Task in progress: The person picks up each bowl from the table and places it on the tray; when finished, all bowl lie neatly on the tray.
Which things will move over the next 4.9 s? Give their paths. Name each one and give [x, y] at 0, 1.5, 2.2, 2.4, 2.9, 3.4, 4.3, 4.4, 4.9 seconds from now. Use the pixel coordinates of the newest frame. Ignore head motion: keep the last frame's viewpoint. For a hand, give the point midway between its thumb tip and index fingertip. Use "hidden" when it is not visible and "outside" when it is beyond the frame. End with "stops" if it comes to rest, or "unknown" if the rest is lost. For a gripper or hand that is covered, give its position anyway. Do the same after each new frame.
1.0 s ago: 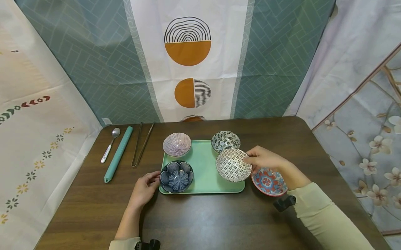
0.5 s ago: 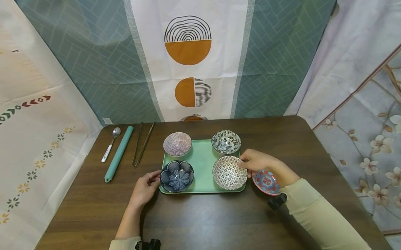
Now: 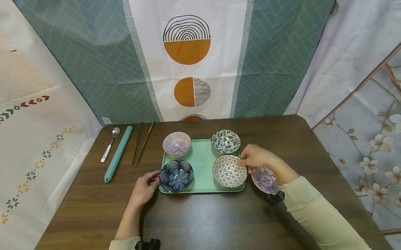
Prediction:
red and blue floral bowl: [269, 178] [269, 178] [270, 177] [270, 173] [263, 159] [253, 150] [230, 145] [227, 145] [215, 147]
right hand: [239, 166] [269, 165] [273, 171] [273, 168] [268, 155] [259, 147] [237, 142] [235, 142] [222, 143]

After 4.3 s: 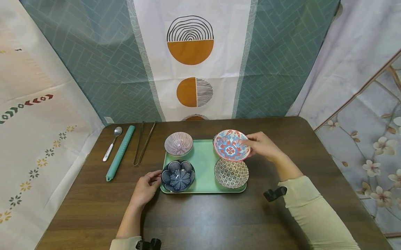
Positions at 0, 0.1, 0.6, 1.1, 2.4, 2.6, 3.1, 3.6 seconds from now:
red and blue floral bowl: [232, 146] [229, 146] [217, 148] [208, 149] [202, 157] stops
right hand: [239, 143] [237, 143] [224, 143] [216, 145] [211, 150] [210, 151] [206, 148] [206, 149]

